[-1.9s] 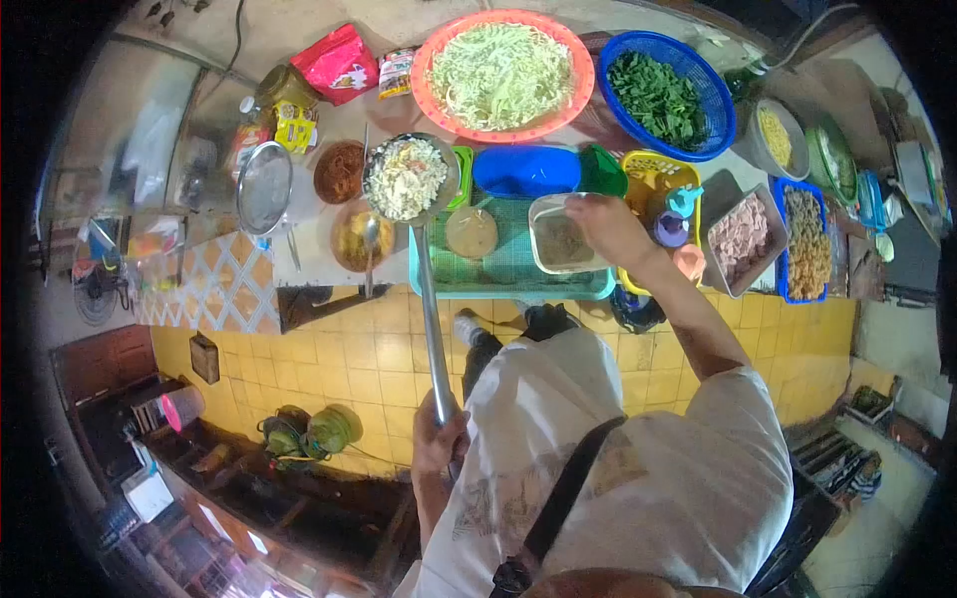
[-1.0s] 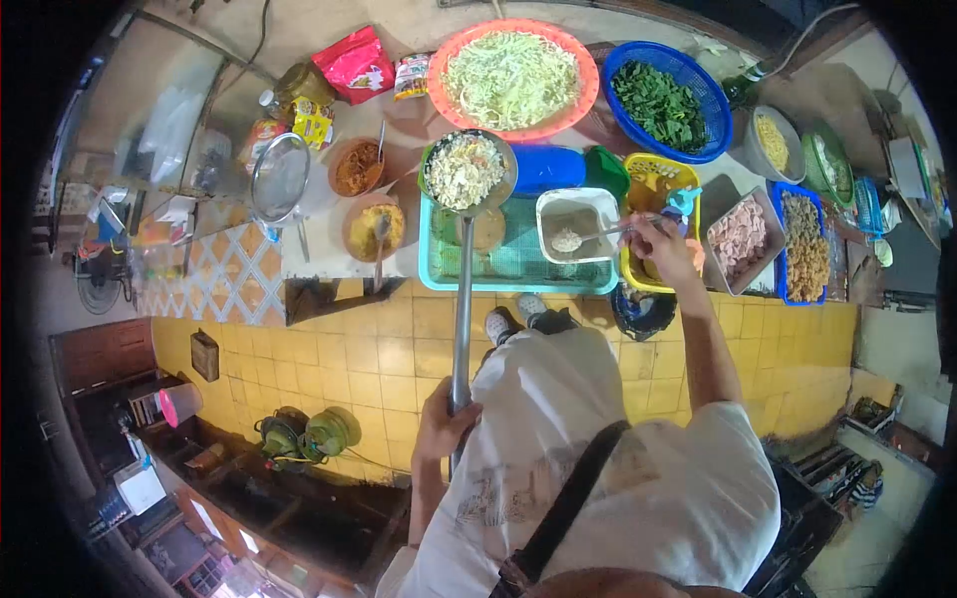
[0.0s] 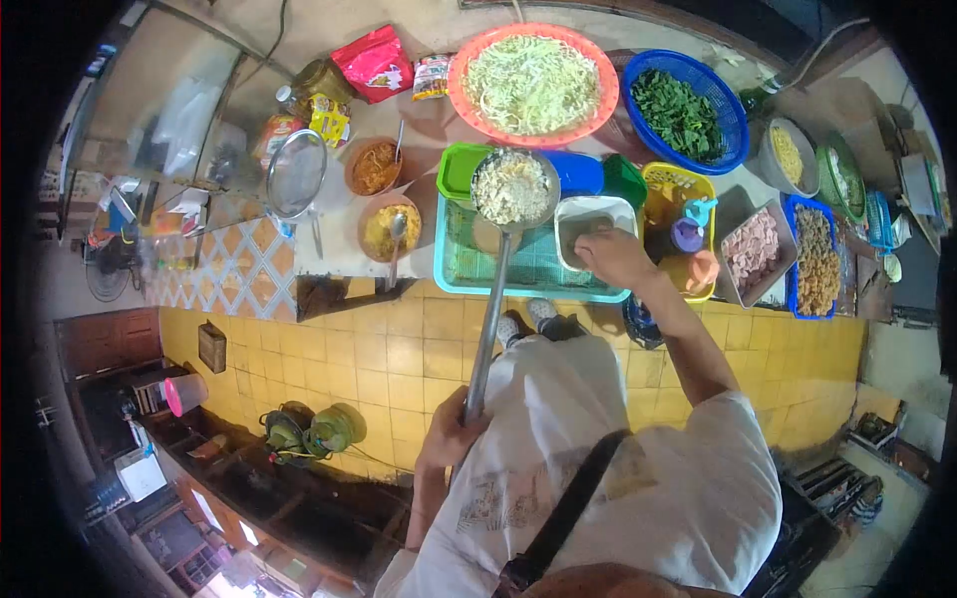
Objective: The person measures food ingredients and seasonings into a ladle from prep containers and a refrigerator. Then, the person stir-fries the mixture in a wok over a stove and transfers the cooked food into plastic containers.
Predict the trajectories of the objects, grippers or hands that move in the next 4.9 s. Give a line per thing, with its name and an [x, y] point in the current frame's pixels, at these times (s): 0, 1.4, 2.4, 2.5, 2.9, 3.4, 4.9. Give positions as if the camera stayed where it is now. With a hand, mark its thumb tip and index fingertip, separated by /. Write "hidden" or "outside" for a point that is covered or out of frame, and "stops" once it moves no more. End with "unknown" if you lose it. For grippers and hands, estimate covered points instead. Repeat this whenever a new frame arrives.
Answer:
long-handled steel ladle: [501, 260] [517, 254] [578, 265] [577, 263] [587, 277] [551, 263] [358, 336]
sauce bottle with orange cap: [692, 271] [692, 271] [722, 266] [748, 254] [692, 213] [711, 235] [693, 267]
round translucent jar lid: [493, 233] [493, 233] [493, 233] [493, 233] [493, 233] [493, 233] [477, 261]
left hand: [490, 413]/[480, 408] [496, 409]/[493, 399] [502, 401]/[506, 382] [500, 401]/[503, 383] [507, 409]/[515, 385] [498, 407]/[502, 383] [436, 435]/[428, 433]
right hand: [582, 253]/[589, 249] [621, 273]/[630, 252] [700, 258]/[739, 253] [730, 253]/[773, 241] [709, 250]/[698, 168] [693, 242]/[733, 200] [493, 271]/[461, 239]

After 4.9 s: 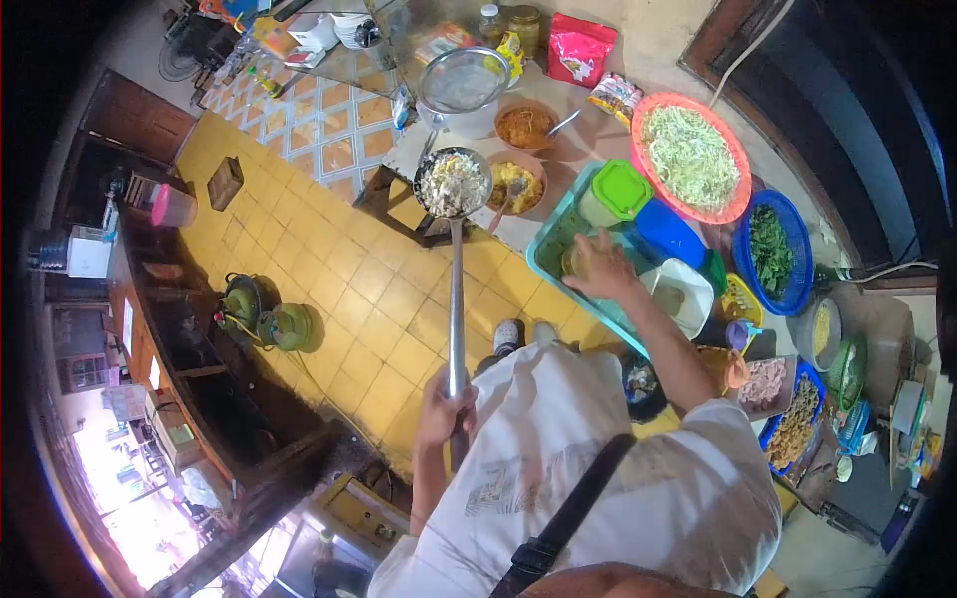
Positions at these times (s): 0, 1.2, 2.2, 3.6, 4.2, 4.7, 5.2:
long-handled steel ladle: [456, 254] [475, 234] [471, 242] [492, 252] [523, 271] [532, 276] [531, 280]
small metal seasoning spoon: hidden hidden hidden [671, 320] [607, 282] stops
left hand: [473, 388]/[464, 383] [486, 349]/[478, 345] [482, 356]/[475, 354] [479, 383]/[472, 378] [485, 391]/[480, 384] stops
right hand: [588, 278]/[579, 236] [593, 289]/[583, 240] [595, 288]/[595, 237] [692, 299]/[697, 295] [622, 289]/[623, 285] [637, 301]/[633, 296] [642, 302]/[639, 297]

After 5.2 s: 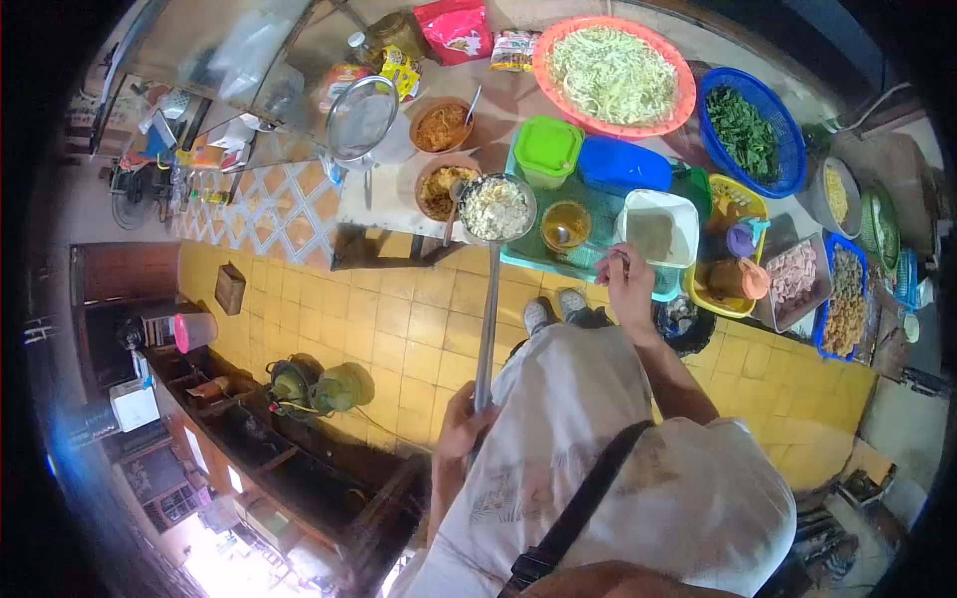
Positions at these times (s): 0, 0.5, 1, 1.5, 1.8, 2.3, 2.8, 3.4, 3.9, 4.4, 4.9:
long-handled steel ladle: [493, 277] [492, 280] [501, 280] [495, 269] [492, 249] [537, 233] [567, 225] [639, 239] [674, 285] [683, 362] [722, 375]
small metal seasoning spoon: [583, 245] [585, 242] [554, 218] [579, 242] [579, 242] [579, 242] [579, 242] [579, 242] [579, 242] hidden hidden
dark sauce bottle with light blue cap: [751, 229] [751, 229] [751, 229] [751, 229] [751, 229] [748, 218] [750, 216] [762, 206] [753, 174] [762, 251] [798, 286]
left hand: [494, 405]/[490, 389] [497, 406]/[492, 394] [497, 419]/[494, 406] [489, 406]/[485, 401] [482, 398]/[474, 395] [509, 395]/[504, 388] [535, 391]/[529, 380] [589, 401]/[592, 378] [608, 436]/[615, 412] [619, 486]/[621, 468] [650, 486]/[654, 468]
right hand: [614, 251]/[611, 246] [620, 246]/[614, 243] [599, 234]/[593, 221] [616, 263]/[623, 241] [789, 244]/[794, 227] [749, 223]/[751, 216] [751, 260]/[755, 247] [752, 220]/[778, 189] [776, 186]/[749, 165] [782, 277]/[765, 259] [812, 300]/[791, 281]

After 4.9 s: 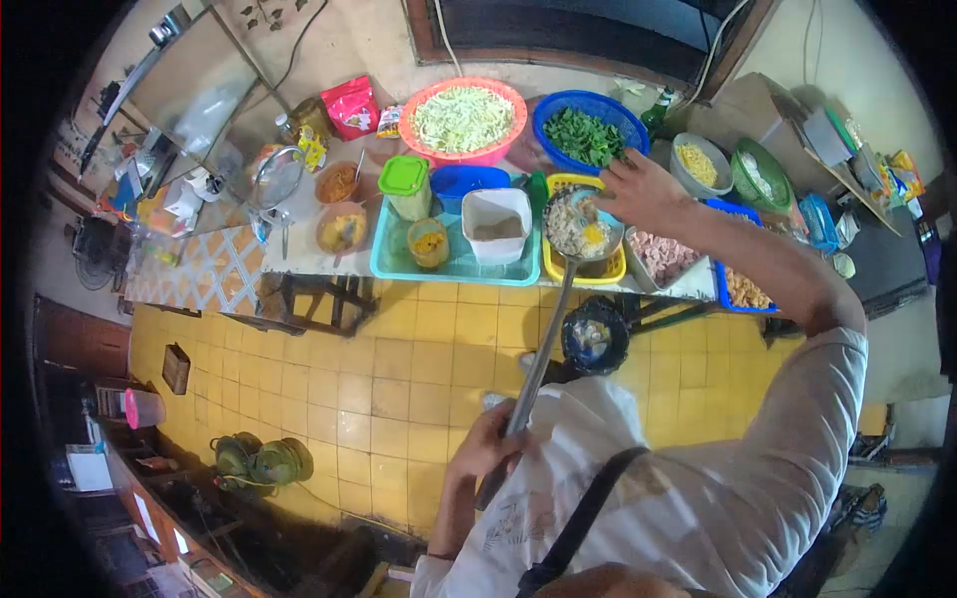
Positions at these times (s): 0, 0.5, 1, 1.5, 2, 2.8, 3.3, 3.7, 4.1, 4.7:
long-handled steel ladle: [562, 299] [608, 256] [620, 249] [608, 240] [431, 251] [271, 291] [278, 260] [273, 243] stops
dark sauce bottle with light blue cap: [610, 199] [648, 160] [660, 148] [637, 152] [608, 202] hidden hidden hidden hidden hidden
metal chili paste spoon: [359, 164] [359, 164] [359, 164] [359, 164] [359, 164] [359, 167] [360, 174] [371, 188] [363, 178] [366, 181]
left hand: [528, 435]/[529, 416] [590, 389]/[589, 370] [616, 371]/[607, 353] [610, 357]/[601, 342] [466, 381]/[461, 365] [287, 386]/[290, 379] [257, 339]/[266, 331] [246, 316]/[252, 312] stops
right hand: [625, 200]/[596, 193] [660, 162]/[642, 152] [667, 156]/[650, 143] [644, 157]/[622, 140] [609, 217]/[609, 200] [343, 157]/[356, 145] [353, 163]/[357, 166] [373, 164]/[374, 170] [370, 155]/[369, 162] [363, 165]/[366, 166]

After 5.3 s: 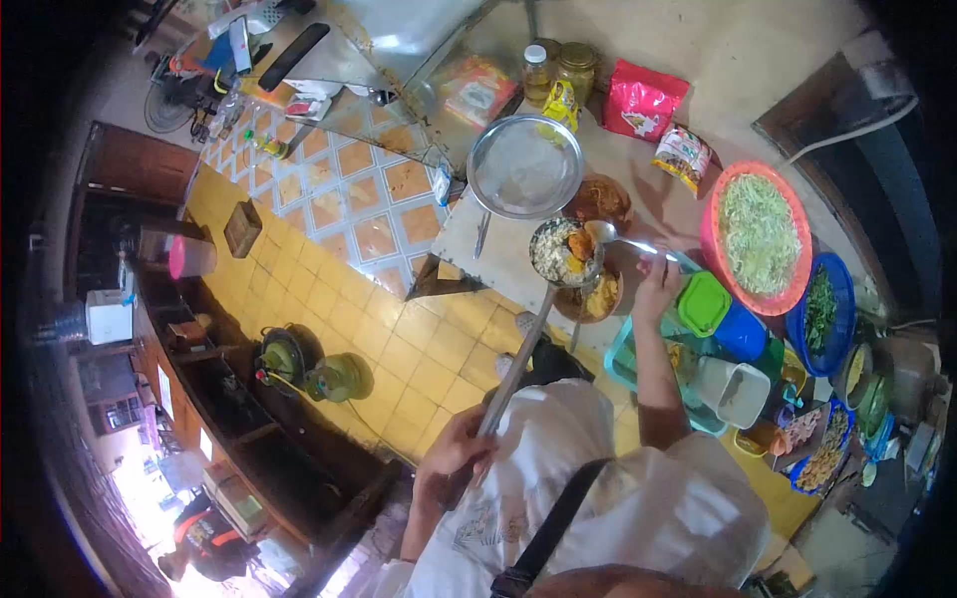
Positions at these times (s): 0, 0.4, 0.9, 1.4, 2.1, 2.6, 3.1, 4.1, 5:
long-handled steel ladle: [540, 318] [482, 392] [380, 583] outside hidden hidden hidden hidden hidden
rectangular tub of diced pale meat: hidden hidden hidden hidden hidden hidden hidden [848, 503] [831, 443]
left hand: [501, 437]/[502, 421] [473, 506]/[479, 488] [434, 575]/[430, 572] outside [658, 555]/[658, 546] [741, 551]/[741, 548] [805, 547]/[804, 544] [811, 539]/[810, 537] [821, 448]/[821, 445]
right hand: [662, 249]/[654, 243] [620, 237]/[641, 222] [462, 590]/[469, 579] outside outside outside [740, 597]/[738, 596] [805, 551]/[804, 549] [816, 556]/[814, 555]

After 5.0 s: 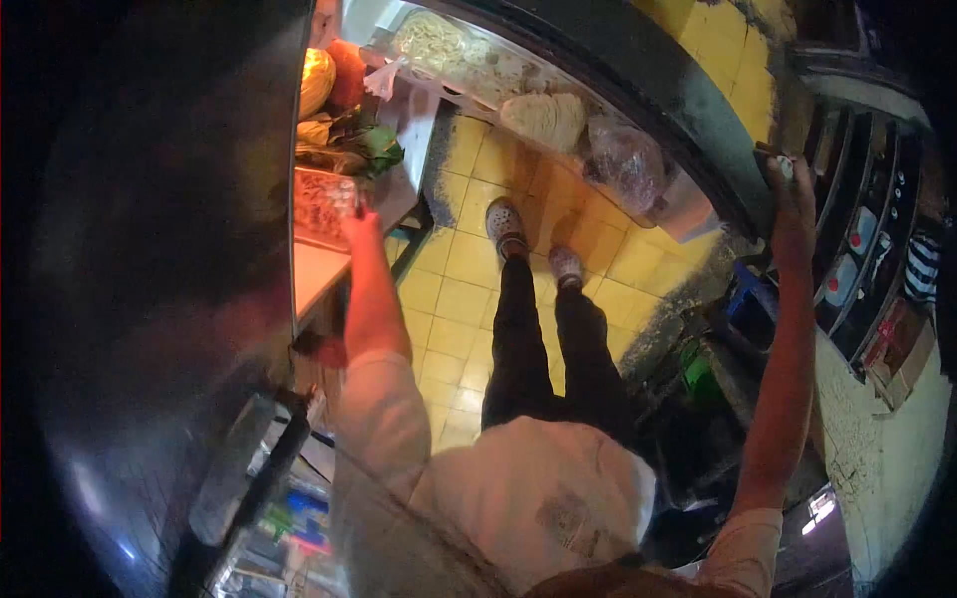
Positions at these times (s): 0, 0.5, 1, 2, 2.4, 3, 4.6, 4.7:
grey refrigerator door: [628, 97] [599, 191] [428, 323] hidden hidden hidden hidden hidden
rectangular tub of diced pale meat: [323, 206] [487, 388] [496, 506] [385, 582] [361, 551] [328, 507] hidden hidden
left hand: [358, 200]/[356, 192] [525, 388]/[519, 374] [545, 479]/[533, 470] [411, 569]/[414, 561] [402, 568]/[401, 558] [442, 556]/[442, 551] [507, 557]/[508, 552] [519, 563]/[519, 559]
right hand: [777, 158]/[769, 147] [710, 218]/[717, 194] [513, 422]/[511, 399] [385, 559]/[389, 557] [363, 539]/[364, 536] [325, 504]/[316, 500] [370, 587]/[365, 587] [423, 593]/[424, 593]

